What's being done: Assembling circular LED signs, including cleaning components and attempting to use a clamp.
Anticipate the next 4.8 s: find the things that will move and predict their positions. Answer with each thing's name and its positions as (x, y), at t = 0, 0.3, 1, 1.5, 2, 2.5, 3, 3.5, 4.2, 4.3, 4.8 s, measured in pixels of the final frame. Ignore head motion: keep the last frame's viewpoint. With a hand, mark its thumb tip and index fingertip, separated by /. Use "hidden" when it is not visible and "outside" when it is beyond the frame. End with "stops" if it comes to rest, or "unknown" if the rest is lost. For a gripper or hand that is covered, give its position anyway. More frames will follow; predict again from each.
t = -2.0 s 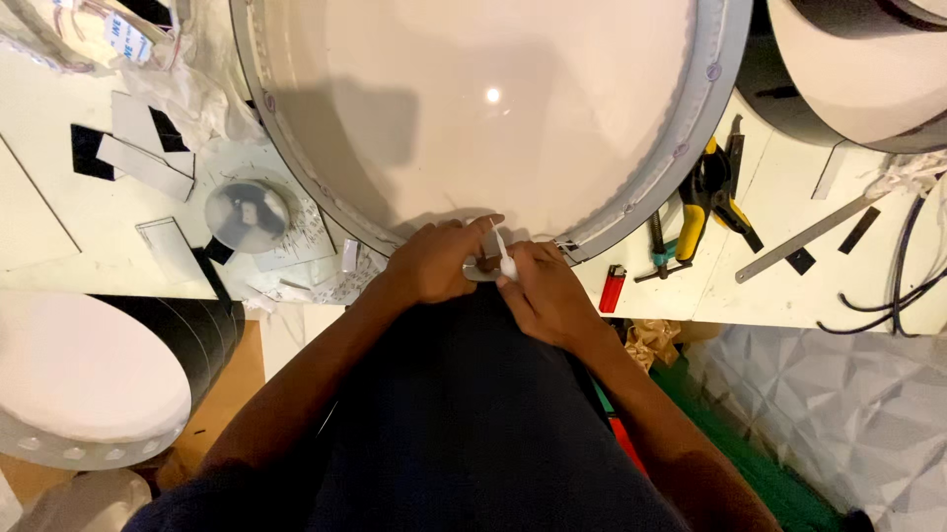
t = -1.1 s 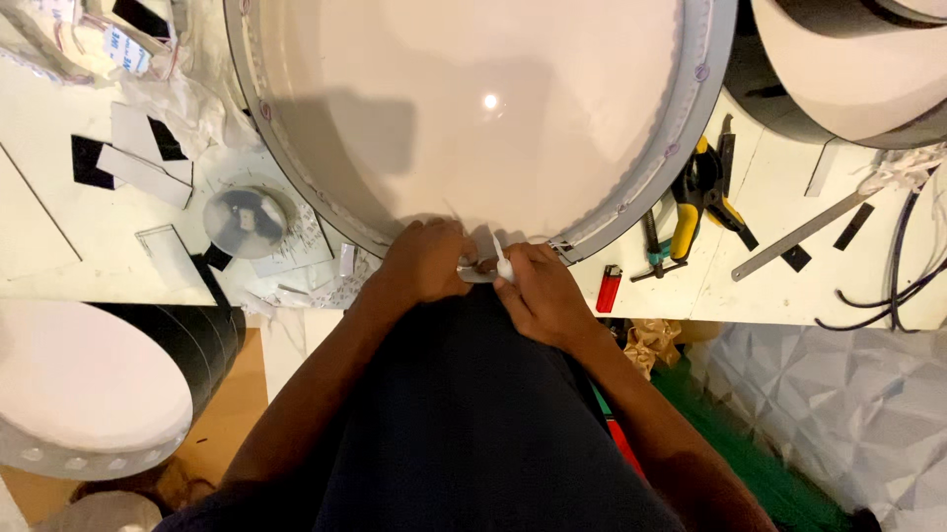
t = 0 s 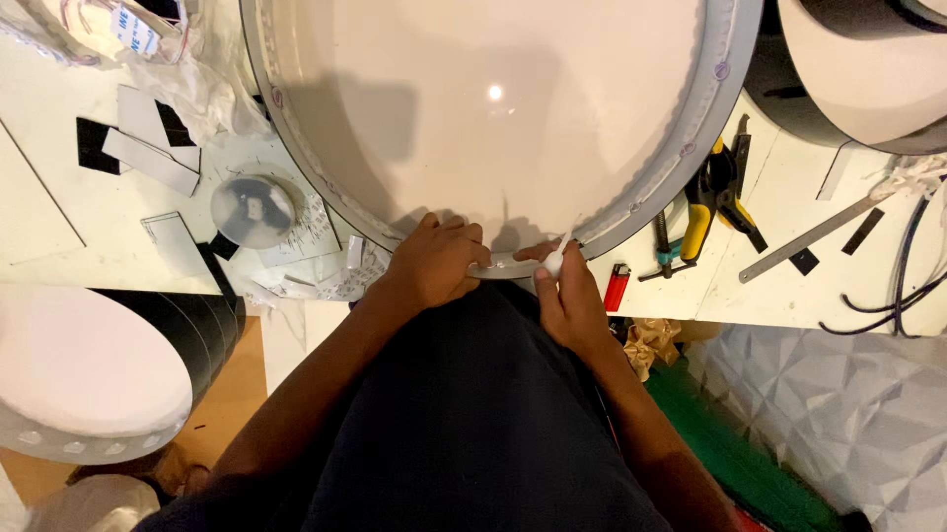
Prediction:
large round LED sign with grey rim: (499, 98) (498, 96) (498, 97) (501, 96) (500, 94) (498, 95) (497, 91) (496, 50) (507, 42) (506, 44) (507, 65)
small white glue bottle: (555, 260) (551, 256) (558, 256) (546, 261) (525, 264) (544, 261) (688, 273) (734, 299) (708, 302) (706, 303) (698, 303)
right hand: (542, 266)/(535, 257) (541, 260)/(535, 258) (546, 259)/(539, 258) (527, 264)/(527, 264) (521, 275)/(523, 278) (526, 265)/(517, 254) (672, 265)/(669, 254) (719, 285)/(730, 281) (695, 286)/(706, 288) (691, 287)/(708, 288) (667, 298)/(716, 310)

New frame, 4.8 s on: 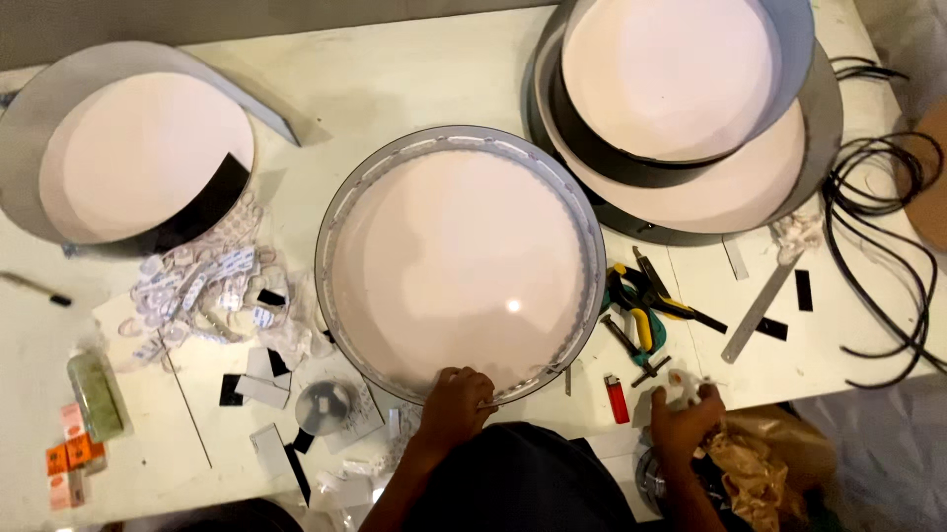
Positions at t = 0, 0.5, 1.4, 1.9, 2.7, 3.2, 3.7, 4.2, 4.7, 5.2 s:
large round LED sign with grey rim: (460, 266) (460, 266) (466, 273) (467, 272) (446, 261) (425, 245) (342, 160) (96, 127) (76, 131) (52, 119)
left hand: (497, 412)/(488, 403) (489, 404)/(485, 396) (486, 386)/(460, 340) (410, 377)/(360, 365) (366, 379)/(310, 342) (298, 360)/(250, 305) (219, 286)/(177, 253) (79, 278)/outside (45, 270)/outside (22, 251)/outside
right hand: (661, 388)/(709, 385) (542, 385)/(540, 372) (504, 377)/(505, 328) (564, 352)/(603, 314) (551, 361)/(560, 326) (530, 368)/(553, 341) (453, 263)/(475, 232) (256, 196)/(268, 165) (244, 186)/(266, 155) (226, 144)/(248, 140)

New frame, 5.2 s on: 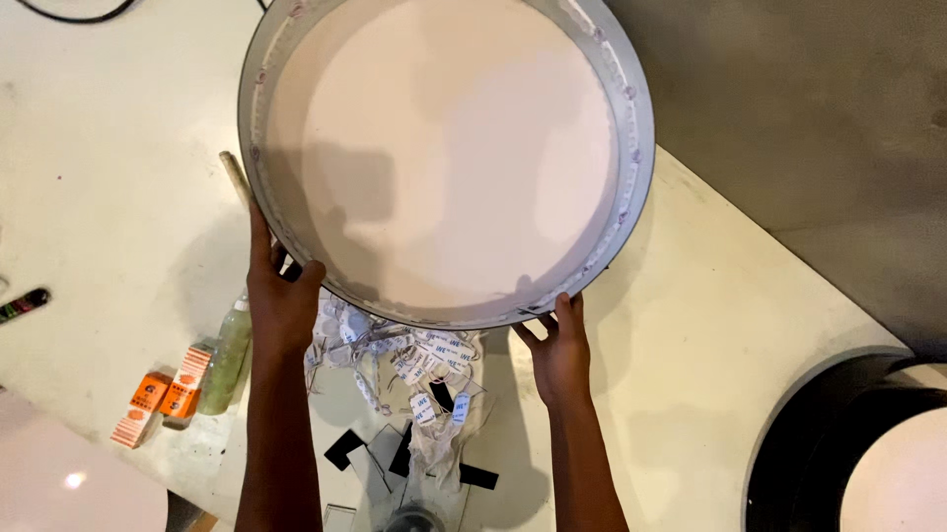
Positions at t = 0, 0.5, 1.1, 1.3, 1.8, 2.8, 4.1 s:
large round LED sign with grey rim: (445, 148) (443, 138) (443, 144) (445, 145) (450, 141) (477, 144) outside
left hand: (318, 268)/(248, 193) (320, 257)/(256, 190) (541, 311)/(537, 298) (538, 304)/(535, 299) (538, 302)/(536, 301) (528, 334)/(526, 333) outside
right hand: (562, 295)/(567, 274) (553, 298)/(570, 267) (556, 302)/(575, 273) (557, 298)/(575, 270) (579, 271)/(559, 260) (558, 284)/(547, 281) outside

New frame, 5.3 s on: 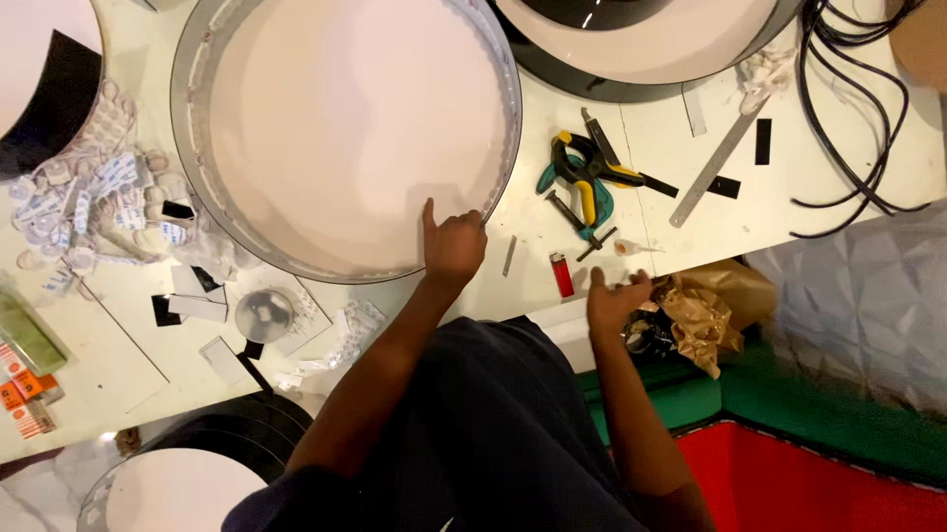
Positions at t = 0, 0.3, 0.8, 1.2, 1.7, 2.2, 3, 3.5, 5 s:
large round LED sign with grey rim: (346, 126) (348, 139) (343, 143) (346, 139) (348, 128) (353, 120) (355, 116) (354, 115) (365, 108)
small white glue bottle: (627, 248) (633, 252) (612, 265) (502, 300) (495, 306) (501, 296) (506, 286) (510, 281) (651, 253)
right hand: (595, 266)/(638, 267) (607, 243)/(644, 240) (600, 255)/(602, 248) (492, 293)/(496, 310) (485, 292)/(481, 317) (490, 284)/(484, 315) (496, 270)/(485, 299) (502, 263)/(488, 288) (630, 249)/(637, 241)

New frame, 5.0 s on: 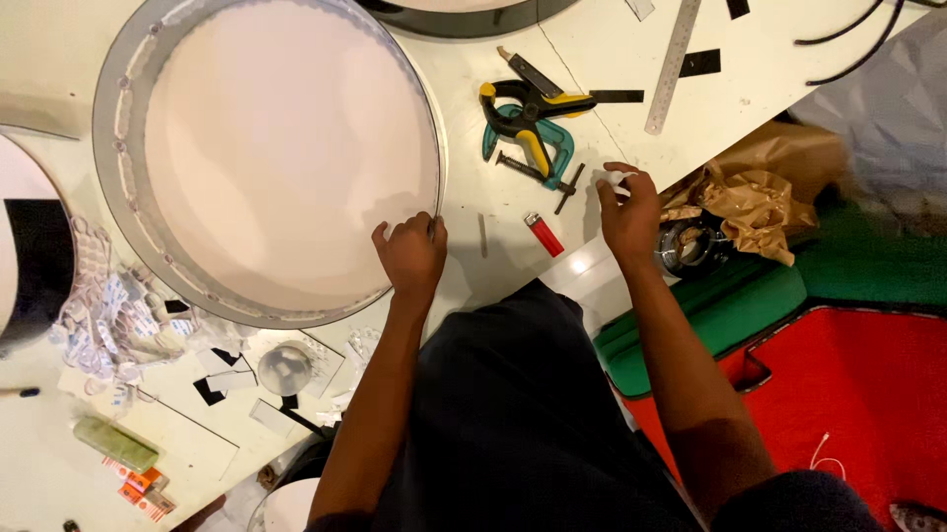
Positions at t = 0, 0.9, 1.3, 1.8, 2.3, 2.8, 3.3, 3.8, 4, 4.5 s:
large round LED sign with grey rim: (269, 155) (269, 158) (269, 167) (266, 196) (258, 201) (257, 201) (259, 198) (258, 193) stops
small white glue bottle: (617, 183) (615, 181) (615, 179) (486, 285) (474, 291) (470, 288) (468, 287) (463, 283) stops
right hand: (600, 183)/(604, 171) (601, 181)/(609, 165) (594, 185)/(599, 168) (479, 286)/(478, 297) (455, 290)/(452, 302) (451, 286)/(448, 302) (449, 284)/(456, 304) (449, 280)/(444, 293) (449, 276)/(441, 290) (442, 275)/(438, 292)

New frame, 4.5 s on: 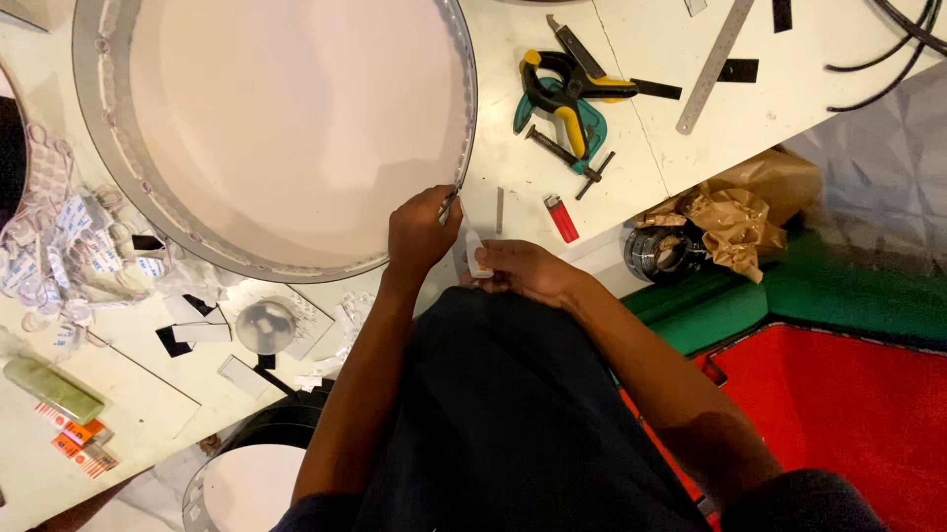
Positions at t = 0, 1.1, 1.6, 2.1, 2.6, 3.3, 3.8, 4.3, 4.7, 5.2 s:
large round LED sign with grey rim: (275, 124) (278, 116) (278, 108) (278, 117) (275, 135) (266, 127) (277, 116) (279, 99) (291, 78) (294, 70)
small white glue bottle: (478, 257) (636, 170) (652, 167) stops
left hand: (454, 199)/(453, 193) (453, 201)/(449, 196) (446, 208)/(444, 203) (439, 206)/(445, 193) (430, 177)/(363, 133) (451, 182)/(365, 117) (444, 194)/(438, 171) (457, 191)/(453, 197) (463, 186)/(455, 196) (468, 190)/(453, 190)
right hand: (473, 247)/(464, 264) (618, 179)/(628, 162) (645, 169)/(655, 156) (647, 201)/(684, 174) (634, 252)/(666, 220) (591, 241)/(598, 222) (580, 102)/(581, 104) (592, 139)/(601, 105) (582, 146)/(595, 116) (574, 140)/(603, 102)

